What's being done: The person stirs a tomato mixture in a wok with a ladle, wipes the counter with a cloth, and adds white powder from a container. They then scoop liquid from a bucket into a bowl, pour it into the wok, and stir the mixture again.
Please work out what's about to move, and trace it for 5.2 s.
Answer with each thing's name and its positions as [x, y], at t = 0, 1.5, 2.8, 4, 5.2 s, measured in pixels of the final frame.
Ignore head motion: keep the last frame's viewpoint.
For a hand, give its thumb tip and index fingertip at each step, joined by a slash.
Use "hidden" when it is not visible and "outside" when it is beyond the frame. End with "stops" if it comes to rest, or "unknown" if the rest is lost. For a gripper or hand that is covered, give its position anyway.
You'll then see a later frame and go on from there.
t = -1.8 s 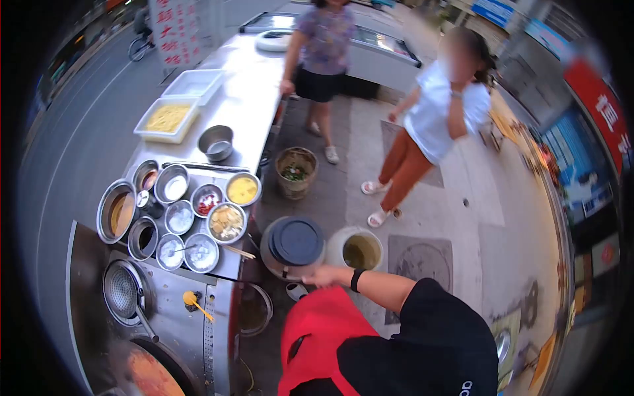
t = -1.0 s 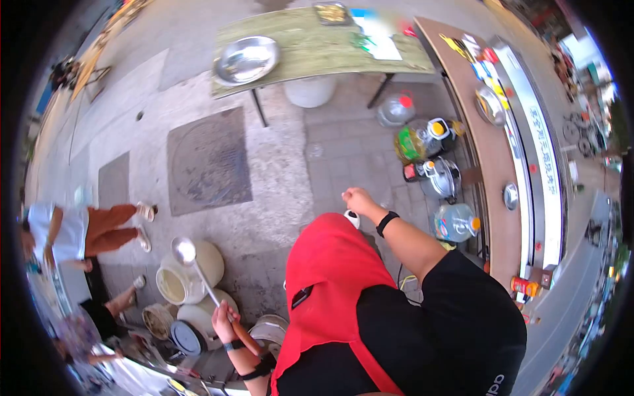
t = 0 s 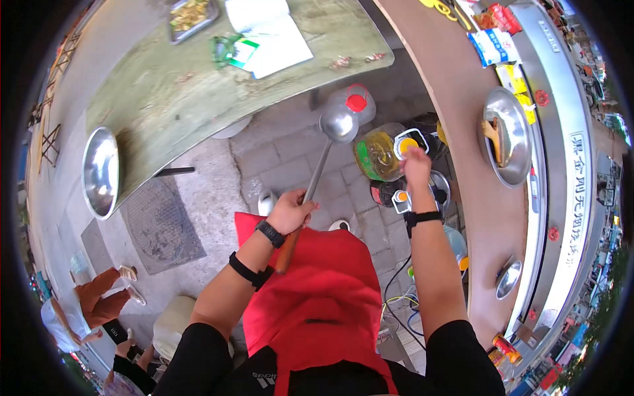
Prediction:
steel ladle with wooden handle: [314, 184] [361, 121] [356, 112] [358, 122] [377, 123]
left hand: [317, 203]/[314, 206] [362, 128]/[362, 130] [354, 123]/[355, 126] [355, 134]/[357, 135] [379, 133]/[376, 135]
right hand: [409, 151]/[407, 148] [511, 123]/[516, 122] [478, 111]/[476, 111] [479, 94]/[483, 93] [473, 98]/[476, 95]

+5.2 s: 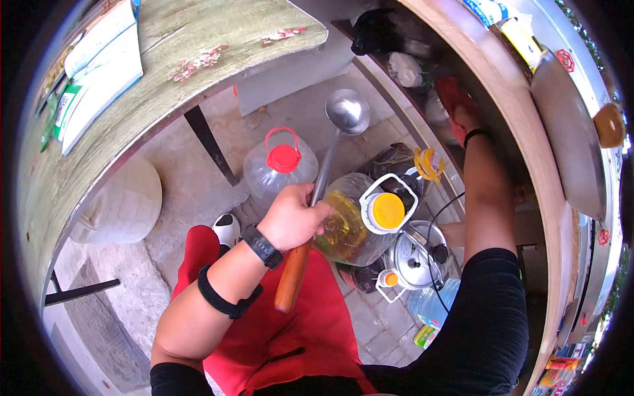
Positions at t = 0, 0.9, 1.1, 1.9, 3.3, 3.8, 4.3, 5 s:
red plastic bag: [453, 101] [453, 113] [458, 116] [456, 113] [457, 108] [456, 106] [453, 103] [457, 109]
right hand: [451, 103]/[454, 97] [457, 97]/[454, 85] [461, 102]/[458, 91] [456, 97]/[455, 87] [460, 98]/[460, 88] [455, 92]/[457, 83] [454, 91]/[456, 82] [464, 107]/[464, 95]

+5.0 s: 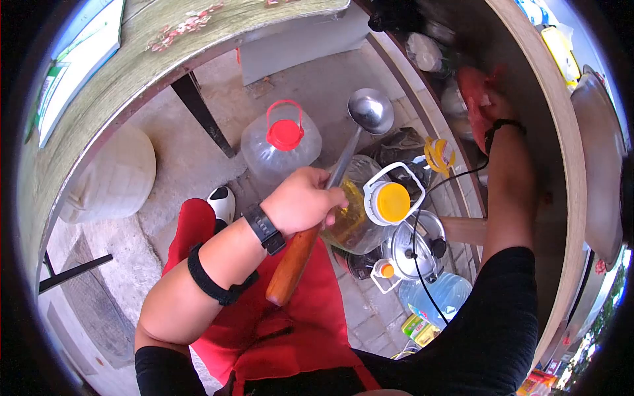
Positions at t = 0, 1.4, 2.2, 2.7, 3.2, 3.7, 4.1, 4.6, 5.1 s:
steel ladle with wooden handle: [336, 178] [341, 184] [340, 193] [341, 186] [329, 186] [336, 186] [340, 190] [339, 190] [341, 184]
red plastic bag: [477, 103] [481, 118] [481, 118] [481, 118] [470, 96] [476, 105] [473, 116] stops
left hand: [339, 198]/[341, 201] [355, 184]/[353, 189] [353, 191]/[349, 197] [353, 189]/[351, 195] [340, 193]/[339, 201] [346, 192]/[344, 198] [355, 189]/[352, 195] stops
right hand: [483, 102]/[484, 89] [455, 92]/[453, 76] [386, 114]/[385, 104] [470, 86]/[462, 78] [474, 88]/[476, 82] [488, 96]/[487, 90] [473, 90]/[465, 78] [393, 109]/[391, 96] [467, 85]/[462, 82]

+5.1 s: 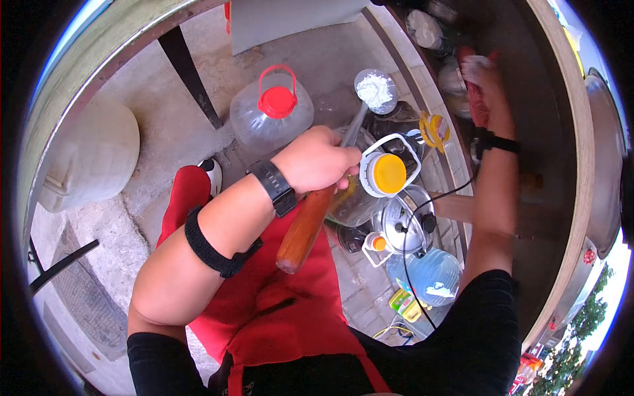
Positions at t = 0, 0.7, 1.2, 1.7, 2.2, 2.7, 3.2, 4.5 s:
steel ladle with wooden handle: [343, 151] [329, 145] [342, 152] [337, 155] [332, 153] [332, 145] [336, 141] hidden
red plastic bag: [474, 93] [473, 76] [481, 94] [481, 94] [481, 94] [481, 94] [481, 94] hidden
left hand: [356, 156]/[353, 165] [342, 158]/[339, 167] [354, 157]/[351, 163] [351, 161]/[345, 172] [350, 157]/[343, 169] [348, 153]/[340, 165] [352, 148]/[345, 162] unknown
right hand: [468, 65]/[463, 61] [468, 60]/[470, 59] [484, 68]/[475, 60] [389, 82]/[382, 77] [384, 95]/[376, 87] [382, 95]/[377, 83] [383, 83]/[383, 70] unknown

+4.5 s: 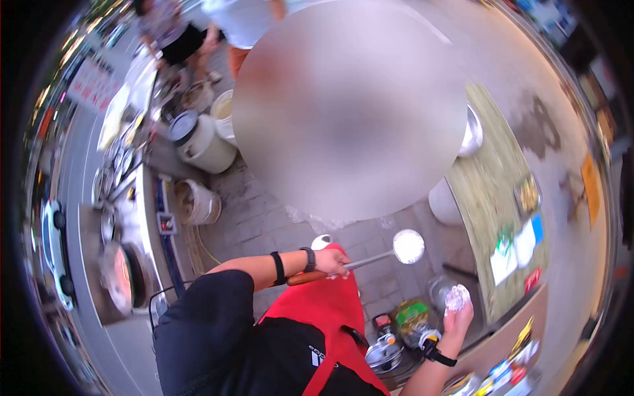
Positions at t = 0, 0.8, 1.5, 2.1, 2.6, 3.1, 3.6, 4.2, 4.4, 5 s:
steel ladle with wooden handle: [363, 262] [184, 194] [172, 169] [177, 152] [175, 148] [181, 148] [188, 142] [187, 128] stops
left hand: [345, 274]/[348, 275] [184, 175]/[186, 177] [176, 168]/[178, 169] [178, 159]/[182, 158] [177, 148]/[179, 150] [184, 148]/[187, 149] [191, 142]/[194, 143] [191, 128]/[193, 130] stops
right hand: [465, 292]/[461, 286] [223, 98]/[220, 102] [183, 101]/[181, 107] [227, 79]/[223, 83] [292, 107]/[288, 112] [288, 102]/[286, 107] [300, 102]/[297, 107] [309, 100]/[306, 105] stops

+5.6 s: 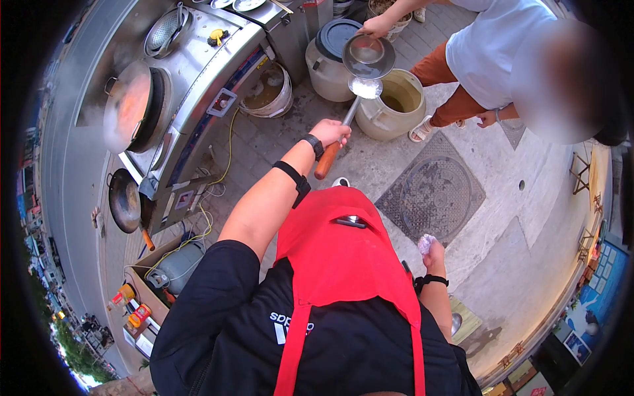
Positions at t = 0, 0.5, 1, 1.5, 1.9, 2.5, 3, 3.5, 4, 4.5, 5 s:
steel ladle with wooden handle: [347, 123] [344, 120] [342, 118] [338, 117] [328, 121] [215, 125] [138, 117] [157, 101] stops
left hand: [350, 130]/[347, 135] [348, 130]/[347, 133] [346, 129]/[344, 131] [343, 127]/[341, 131] [332, 130]/[332, 133] [217, 134]/[224, 134] [142, 120]/[143, 124] [158, 110]/[163, 104] [161, 105]/[166, 97] stops
right hand: [430, 238]/[425, 234] [430, 239]/[426, 234] [431, 239]/[426, 235] [432, 237]/[427, 232] [433, 221]/[427, 216] [329, 109]/[320, 106] [191, 70]/[190, 68] [184, 67]/[177, 72] [192, 65]/[186, 69] [184, 62]/[179, 67] [192, 66]/[186, 70]

